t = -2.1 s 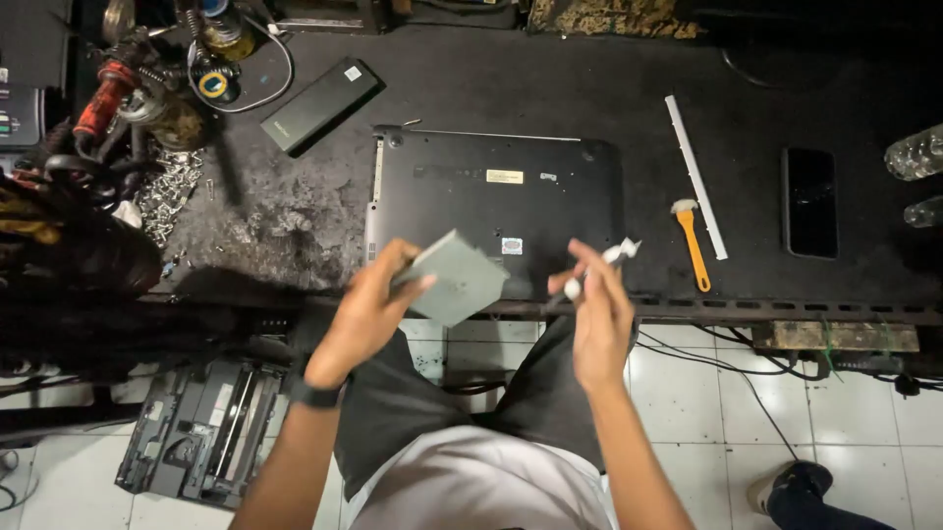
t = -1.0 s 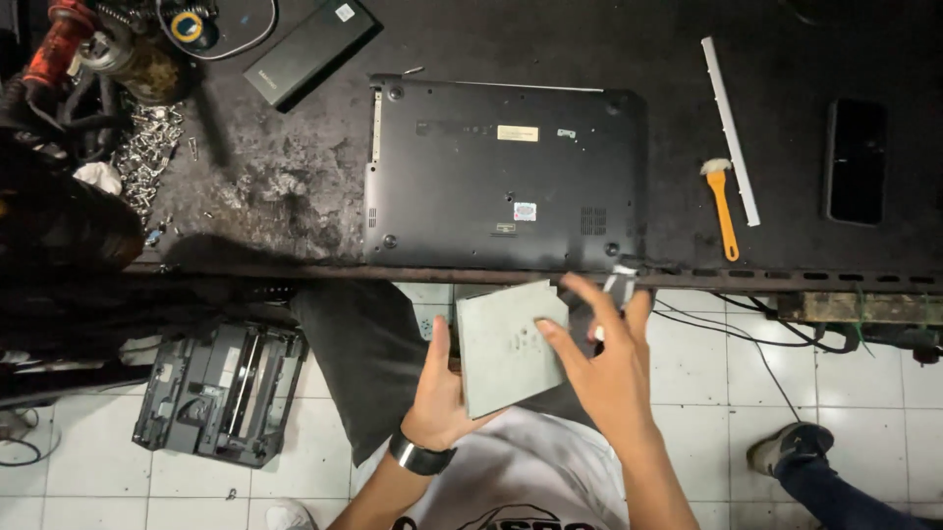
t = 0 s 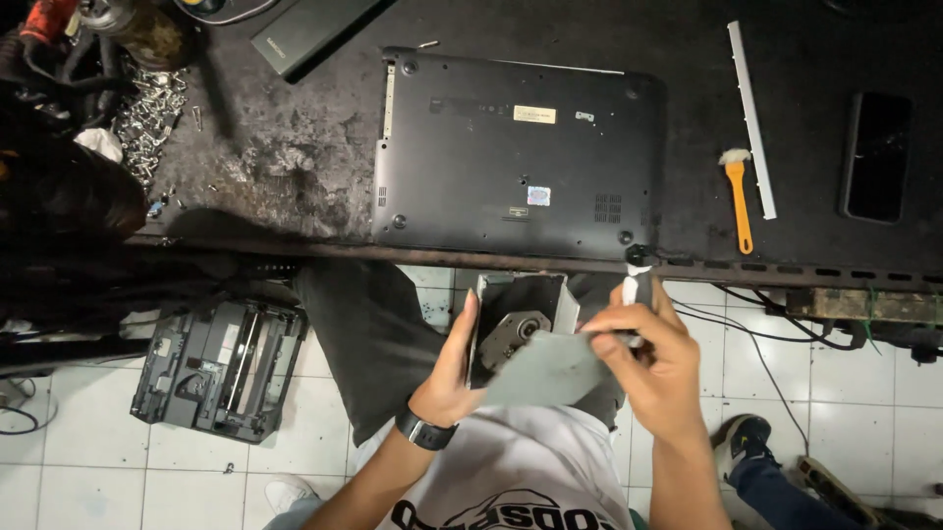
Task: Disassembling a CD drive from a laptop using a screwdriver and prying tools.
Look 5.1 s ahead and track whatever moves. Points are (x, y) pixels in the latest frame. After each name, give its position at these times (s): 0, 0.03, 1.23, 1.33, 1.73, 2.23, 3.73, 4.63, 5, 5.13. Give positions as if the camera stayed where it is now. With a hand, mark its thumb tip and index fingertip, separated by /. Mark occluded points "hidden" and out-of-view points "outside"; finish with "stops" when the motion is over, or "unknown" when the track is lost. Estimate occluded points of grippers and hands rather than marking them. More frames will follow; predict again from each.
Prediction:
slim CD drive: (519, 324) (517, 327) (530, 278) (531, 273) (507, 175) (502, 153) stops
grey metal drive cover: (548, 370) (554, 374) (715, 186) stops
black and white screwdriver: (637, 287) (644, 287) (860, 184) (877, 179) (778, 190) (626, 163) (575, 195) (523, 225) (522, 229) (538, 210)
left hand: (480, 302)/(541, 305) (483, 302)/(537, 299) (521, 336)/(511, 244) (522, 331)/(509, 241) (476, 160)/(486, 122) (502, 176)/(477, 114) (500, 175)/(477, 118) (462, 159)/(463, 135) (462, 158)/(460, 130) (470, 158)/(469, 133)
right hand: (596, 335)/(589, 328) (602, 334)/(594, 326) (796, 183)/(802, 167) (820, 175)/(826, 153) (731, 200)/(900, 159) (607, 163)/(617, 150) (535, 179)/(555, 179) (486, 213)/(506, 210) (485, 215)/(506, 214) (506, 195)/(523, 199)

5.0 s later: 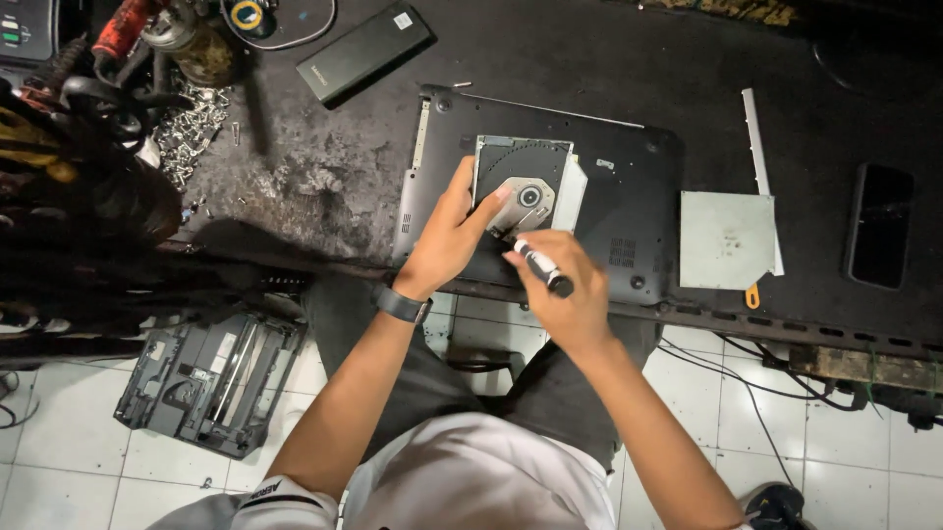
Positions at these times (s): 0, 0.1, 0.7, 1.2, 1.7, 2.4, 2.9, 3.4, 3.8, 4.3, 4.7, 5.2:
black and white screwdriver: (541, 265) (558, 248) (558, 254) (567, 247) (544, 264) (566, 244) (584, 256) (520, 277) (519, 280) (511, 292) (556, 259) (540, 275)
left hand: (488, 193)/(487, 165) (495, 193)/(495, 169) (496, 191)/(495, 167) (508, 189)/(493, 153) (497, 199)/(495, 177) (495, 198)/(493, 171) (478, 170)/(496, 157) (477, 173)/(495, 163) (473, 178)/(492, 168) stops
right hand: (506, 248)/(527, 250) (528, 231)/(544, 237) (529, 234)/(546, 243) (536, 227)/(553, 229) (508, 249)/(524, 250) (535, 224)/(549, 226) (566, 245)/(565, 237) (492, 287)/(501, 233) (481, 307)/(500, 226) (479, 313)/(489, 241) (512, 267)/(525, 234) (512, 270)/(546, 292)

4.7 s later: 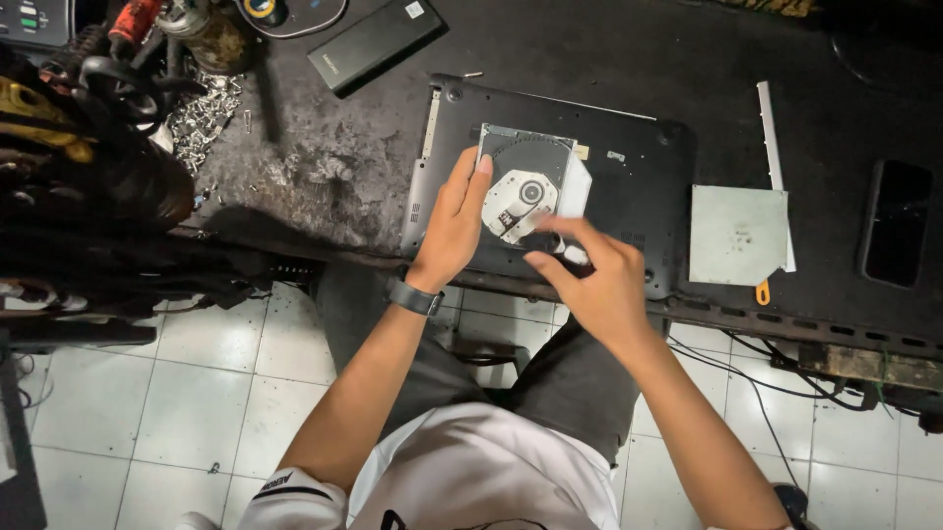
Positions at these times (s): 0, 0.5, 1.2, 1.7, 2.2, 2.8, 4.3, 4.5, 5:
black and white screwdriver: (564, 250) (547, 267) (553, 237) (530, 297) (544, 270) (681, 213) (710, 188) (692, 190) (692, 190)
left hand: (482, 170)/(502, 159) (482, 169)/(502, 158) (480, 170)/(500, 157) (481, 168)/(501, 155) (486, 165)/(508, 156) (505, 172)/(512, 157) (479, 165)/(497, 160) (479, 164)/(498, 162) (494, 165)/(495, 189)
right hand: (520, 258)/(534, 224) (520, 261)/(554, 283) (542, 242)/(559, 170) (505, 301)/(505, 301) (554, 260)/(531, 212) (647, 205)/(636, 211) (690, 196)/(712, 178) (733, 215)/(762, 196) (758, 286)/(768, 295)

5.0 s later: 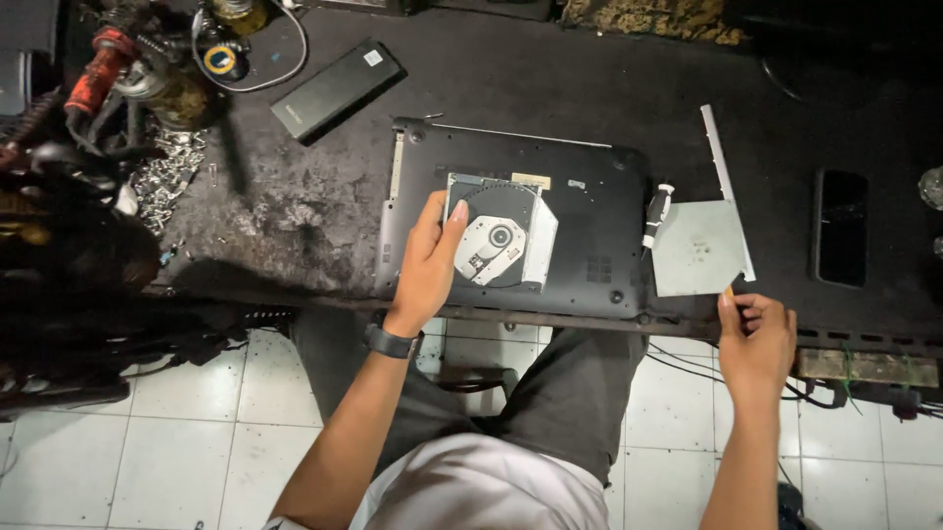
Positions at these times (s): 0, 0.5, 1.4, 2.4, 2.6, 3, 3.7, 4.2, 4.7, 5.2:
small orange brush: (728, 293) (796, 279) (560, 232) (570, 229) (570, 270) (569, 273) (531, 191) (552, 172) (493, 258) (477, 288)
left hand: (461, 207)/(466, 229) (475, 215)/(478, 205) (460, 212)/(478, 193) (444, 209)/(471, 189) (446, 211)/(473, 193) (442, 213)/(470, 196) (440, 207)/(462, 213) (441, 213)/(466, 207) (441, 207)/(463, 205) (442, 205)/(462, 206)
right hand: (727, 298)/(737, 305) (835, 296)/(854, 283) (560, 235)/(550, 223) (570, 235)/(564, 236) (580, 270)/(568, 271) (584, 272)/(568, 269) (542, 198)/(530, 197) (561, 171)/(557, 169) (492, 258)/(485, 254) (481, 277)/(475, 291)

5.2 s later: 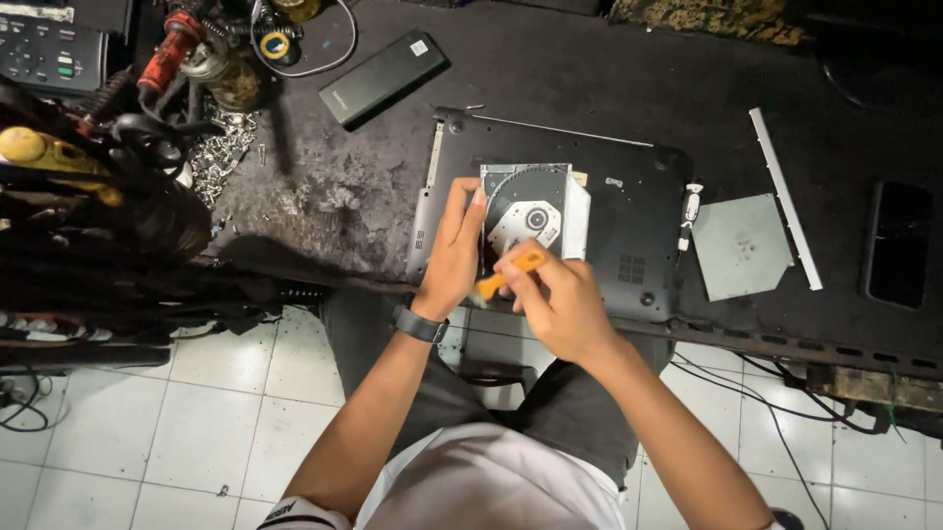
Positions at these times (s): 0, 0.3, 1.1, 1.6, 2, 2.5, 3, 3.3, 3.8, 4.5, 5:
slim CD drive: (533, 218) (532, 215) (534, 216) (536, 218) (529, 219) (527, 224) (531, 198) (530, 190) (534, 214) (531, 206) (532, 203)
small orange brush: (505, 275) (621, 267) (617, 218) (603, 194) (545, 214) (553, 170) (806, 230) (799, 234) (791, 232) (745, 224) (735, 186)
left hand: (476, 193)/(495, 196) (476, 198)/(498, 196) (477, 199)/(498, 190) (478, 200)/(500, 188) (477, 201)/(499, 187) (474, 203)/(498, 194) (519, 218)/(493, 160) (525, 234)/(482, 151) (535, 229)/(495, 174) (525, 227)/(480, 162) (528, 223)/(488, 162)
right hand: (509, 267)/(502, 280) (637, 261)/(625, 261) (625, 210)/(614, 213) (616, 202)/(601, 203) (554, 224)/(537, 217) (564, 197)/(550, 184) (789, 252)/(784, 231) (784, 256)/(783, 232) (775, 254)/(775, 232) (745, 241)/(761, 220) (760, 235)/(804, 234)

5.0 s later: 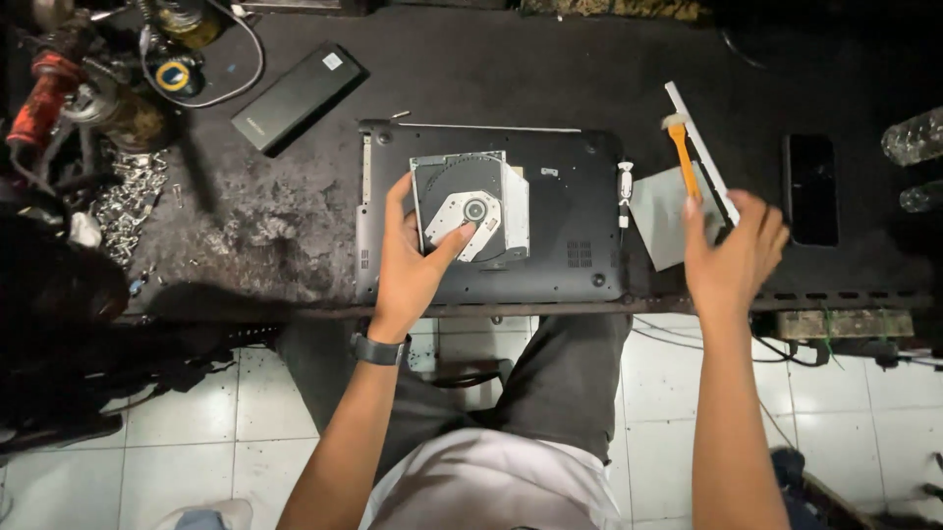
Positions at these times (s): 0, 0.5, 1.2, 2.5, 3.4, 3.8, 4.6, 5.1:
slim CD drive: (470, 208) (472, 212) (475, 210) (502, 310) (511, 326) (511, 324) (504, 340) (505, 360)
grey metal drive cover: (666, 215) (680, 213) (786, 260) (525, 355) (515, 362) (508, 358) (510, 354) (510, 372)
left hand: (468, 229)/(420, 173) (470, 229)/(425, 176) (432, 211)/(446, 194) (474, 366)/(490, 310) (489, 386)/(493, 323) (485, 385)/(491, 322) (449, 371)/(468, 330) (445, 383)/(468, 352)
right hand: (691, 204)/(730, 197) (646, 240)/(726, 209) (809, 287)/(867, 285) (588, 343)/(606, 301) (581, 339)/(594, 299) (572, 340)/(586, 299) (574, 350)/(587, 305) (588, 382)/(580, 364)

